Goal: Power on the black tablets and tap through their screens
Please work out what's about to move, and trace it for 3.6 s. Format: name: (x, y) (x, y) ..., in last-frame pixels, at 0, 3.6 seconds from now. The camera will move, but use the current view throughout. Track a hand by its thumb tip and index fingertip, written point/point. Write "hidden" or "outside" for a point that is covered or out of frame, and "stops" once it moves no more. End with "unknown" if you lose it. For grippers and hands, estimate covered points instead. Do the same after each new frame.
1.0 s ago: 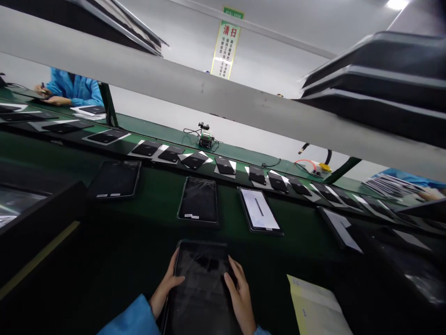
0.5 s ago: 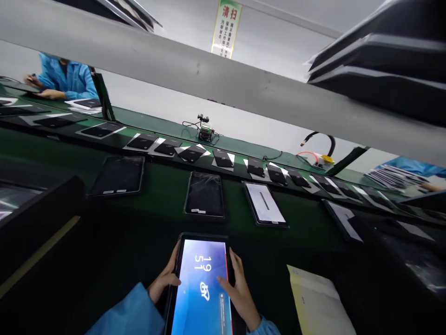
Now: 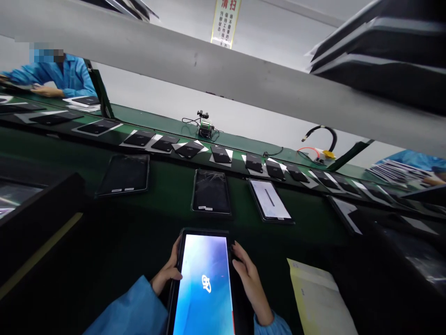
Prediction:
black tablet: (203, 285) (203, 309)
right hand: (235, 257)/(234, 241) outside

